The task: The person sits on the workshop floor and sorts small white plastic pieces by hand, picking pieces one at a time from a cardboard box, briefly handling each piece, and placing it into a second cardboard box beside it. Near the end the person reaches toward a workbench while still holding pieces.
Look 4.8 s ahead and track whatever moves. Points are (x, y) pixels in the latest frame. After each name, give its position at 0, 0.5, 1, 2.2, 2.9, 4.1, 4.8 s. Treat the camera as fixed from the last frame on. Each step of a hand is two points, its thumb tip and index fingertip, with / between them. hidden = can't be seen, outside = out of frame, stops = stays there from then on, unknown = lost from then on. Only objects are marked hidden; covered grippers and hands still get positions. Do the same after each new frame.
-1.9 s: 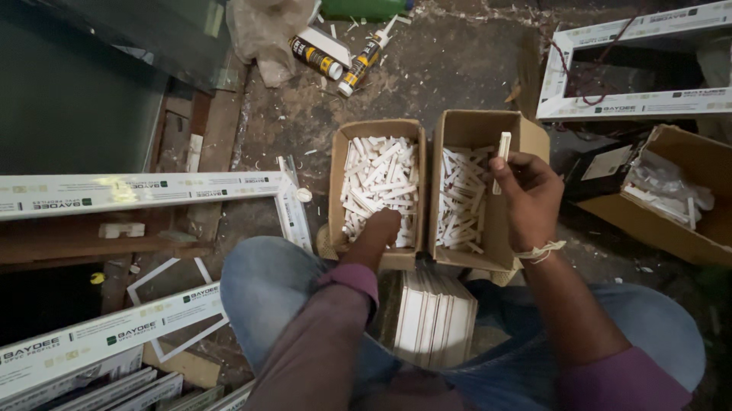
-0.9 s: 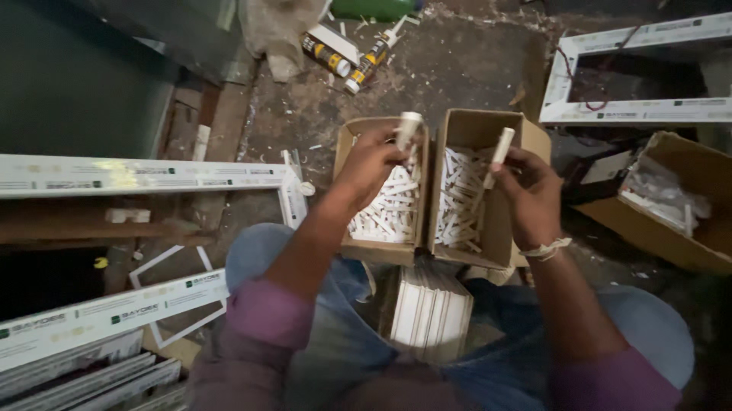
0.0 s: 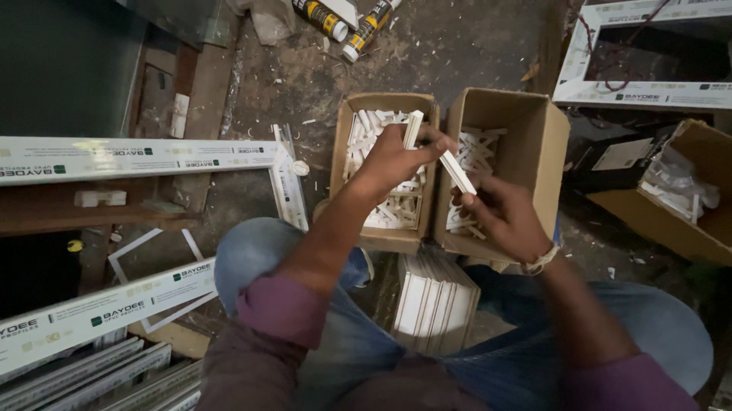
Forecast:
small white plastic strip: (457, 172) (463, 187) (458, 188) (491, 168) (476, 153) (499, 156) hidden
small white plastic strip: (412, 130) (420, 134) (424, 137) (447, 155) (437, 153) (437, 143) (480, 157)
left hand: (446, 144)/(452, 148) (447, 149)/(453, 164) (445, 149)/(444, 161) (468, 180)/(461, 152) (470, 170)/(464, 159) (453, 159)/(447, 137) (470, 176)/(484, 140)
right hand: (467, 200)/(461, 184) (475, 216)/(469, 216) (461, 219)/(459, 212) (468, 185)/(469, 169) (470, 189)/(494, 164) (543, 150)/(546, 151) (490, 173)/(501, 152)

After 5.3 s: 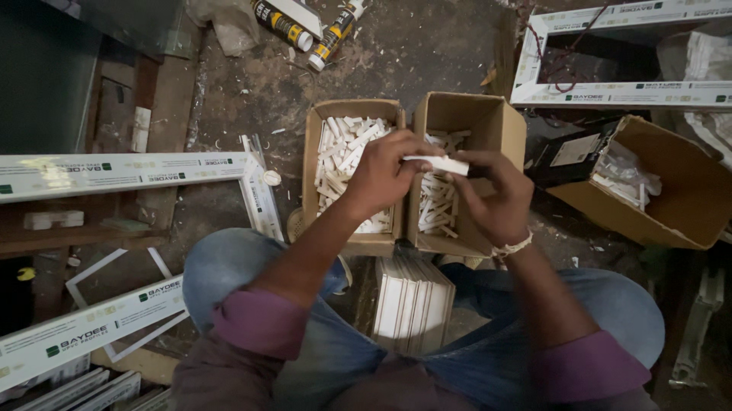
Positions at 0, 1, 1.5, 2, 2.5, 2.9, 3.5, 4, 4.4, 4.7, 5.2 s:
small white plastic strip: (438, 163) (450, 165) (450, 190) (449, 165) (437, 158) hidden hidden hidden hidden hidden hidden
left hand: (425, 164)/(439, 148) (414, 154)/(432, 100) (422, 181)/(443, 143) (430, 169)/(444, 146) (427, 178)/(431, 128) (376, 181)/(383, 161) (382, 199)/(379, 194) (379, 183)/(377, 167) (370, 176)/(360, 157) (380, 172)/(361, 159) (437, 196)/(420, 178)
right hand: (449, 174)/(461, 155) (468, 182)/(461, 157) (486, 202)/(468, 191) (467, 163)/(456, 147) (457, 172)/(485, 130) (459, 165)/(485, 132) (459, 166)/(480, 131) (464, 168)/(485, 132) (457, 170)/(474, 139) (461, 167)/(475, 140) (446, 194)/(449, 189)

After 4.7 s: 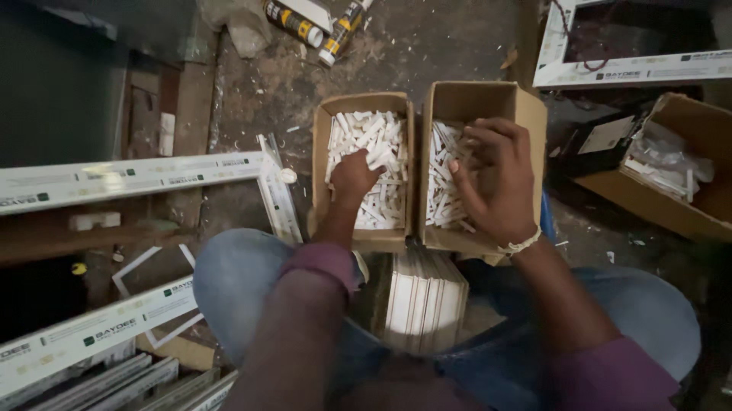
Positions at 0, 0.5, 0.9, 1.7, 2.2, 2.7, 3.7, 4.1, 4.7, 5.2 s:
small white plastic strip: hidden (419, 173) (427, 162) (394, 121) (435, 166) (448, 161) (437, 164) (438, 167) stops
small white plastic strip: hidden (403, 158) (423, 153) (385, 114) (434, 148) (423, 139) (410, 139) (408, 142) (402, 141) (407, 151)
left hand: (389, 166)/(370, 153) (436, 191)/(420, 172) (443, 166)/(437, 155) (407, 127)/(419, 124) (453, 183)/(440, 153) (440, 151)/(444, 148) (435, 153)/(443, 142) (434, 157)/(442, 151) (430, 160)/(436, 151) (432, 177)/(436, 160)
right hand: (457, 161)/(470, 131) (442, 189)/(447, 184) (439, 182)/(444, 166) (482, 146)/(492, 161) (461, 158)/(464, 156) (475, 152)/(478, 141) (451, 183)/(439, 168) (448, 186)/(435, 175) (449, 186)/(438, 182) (447, 181)/(442, 185)

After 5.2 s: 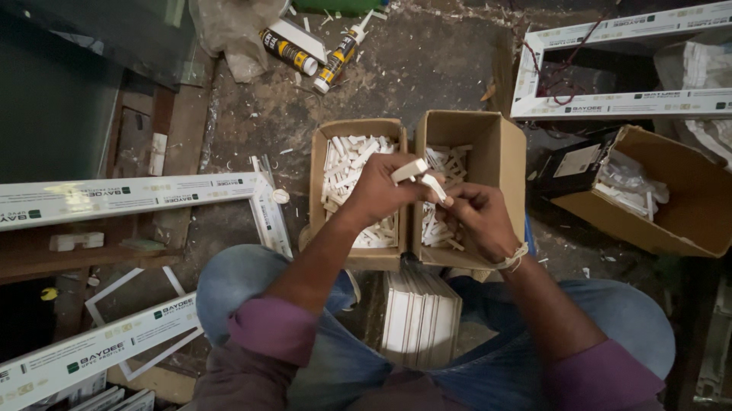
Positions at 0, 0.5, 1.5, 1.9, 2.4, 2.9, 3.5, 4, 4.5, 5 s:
small white plastic strip: (435, 188) (434, 168) (447, 162) (420, 174) hidden hidden hidden hidden hidden hidden
small white plastic strip: (409, 171) (423, 182) (416, 176) (403, 183) (436, 193) (442, 182) (452, 159) (441, 163) (427, 164) (426, 176)
left hand: (433, 195)/(436, 180) (439, 193)/(439, 182) (421, 178)/(431, 160) (393, 193)/(384, 179) (444, 210)/(439, 183) (434, 171)/(439, 183) (427, 166)/(431, 135) (410, 170)/(409, 150) (402, 161)/(401, 144) (414, 184)/(416, 160)
right hand: (445, 199)/(439, 203) (455, 189)/(447, 195) (464, 180)/(462, 185) (526, 162)/(519, 168) (513, 159)/(504, 172) (448, 190)/(459, 155) (471, 171)/(480, 156) (456, 182)/(465, 167) (443, 191)/(450, 182) (435, 184)/(440, 183)

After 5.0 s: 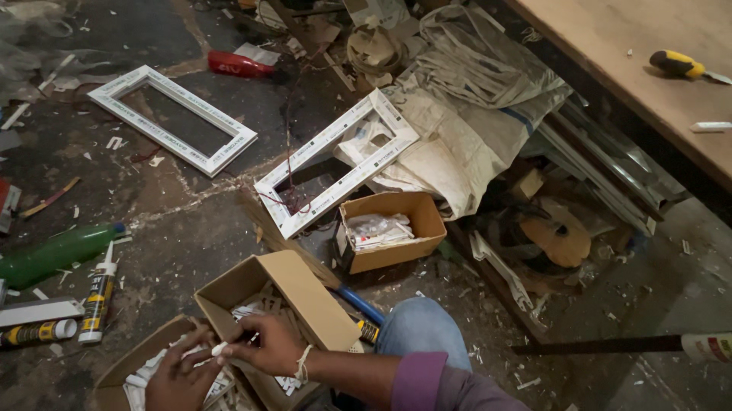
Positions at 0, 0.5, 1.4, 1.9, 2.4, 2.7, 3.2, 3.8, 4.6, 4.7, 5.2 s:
small white plastic strip: (220, 349) (196, 345) hidden hidden hidden hidden hidden hidden hidden hidden hidden
small white plastic strip: hidden hidden hidden hidden (205, 385) (186, 351) (134, 357) (204, 339) (222, 353) (217, 353) (206, 378)
small white plastic strip: hidden hidden hidden hidden hidden hidden (163, 356) (206, 387) (196, 359) (190, 360) (162, 386)
small white plastic strip: hidden hidden hidden hidden hidden hidden (244, 342) (242, 346) (258, 345) (253, 345) (245, 360)
left hand: (219, 362)/(207, 341) (174, 360)/(175, 350) outside/(194, 393) (218, 401)/(209, 373) (211, 393)/(194, 378) (193, 372)/(185, 361) (169, 369)/(169, 347) (215, 366)/(210, 342) (217, 345)/(215, 343) (214, 345)/(216, 340) (194, 362)/(194, 352)
right hand: (225, 353)/(232, 347) (291, 265)/(285, 273) (248, 304)/(246, 292) (244, 309)/(243, 294) (246, 304)/(243, 289) (234, 332)/(231, 329) (248, 332)/(247, 328) (215, 365)/(218, 349) (230, 360)/(237, 355) (226, 360)/(229, 362) (224, 371)/(219, 376)

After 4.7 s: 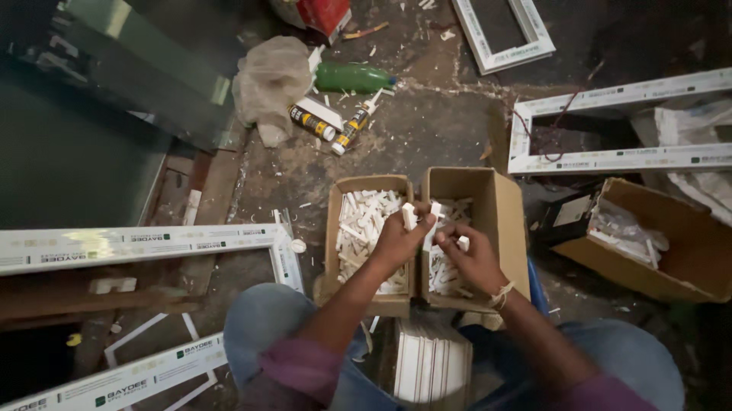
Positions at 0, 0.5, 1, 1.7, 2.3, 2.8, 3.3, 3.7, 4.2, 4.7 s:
small white plastic strip: (431, 226) (415, 238) (447, 208) (506, 218) (587, 195) (442, 229) (430, 234) (431, 239) (425, 226) (440, 210)
small white plastic strip: (409, 216) (390, 219) (384, 211) (422, 232) (403, 212) (409, 222) (401, 221) (401, 227) (397, 219) (414, 219)
small white plastic strip: (462, 243) (445, 248) (462, 239) (520, 232) hidden hidden (460, 253) (468, 254) (465, 252) (469, 244)
left hand: (433, 219)/(432, 216) (419, 220)/(423, 214) (409, 209)/(417, 202) (432, 237)/(424, 225) (424, 213)/(418, 211) (430, 225)/(433, 211) (427, 228)/(432, 224) (425, 238)/(434, 231) (419, 227)/(425, 212) (432, 231)/(426, 222)
right hand: (438, 237)/(435, 240) (427, 243)/(419, 243) (447, 224)/(440, 225) (490, 217)/(489, 212) (557, 197)/(595, 199) (458, 238)/(442, 240) (444, 251)/(430, 255) (440, 249)/(438, 263) (441, 242)/(429, 244) (451, 229)/(451, 227)

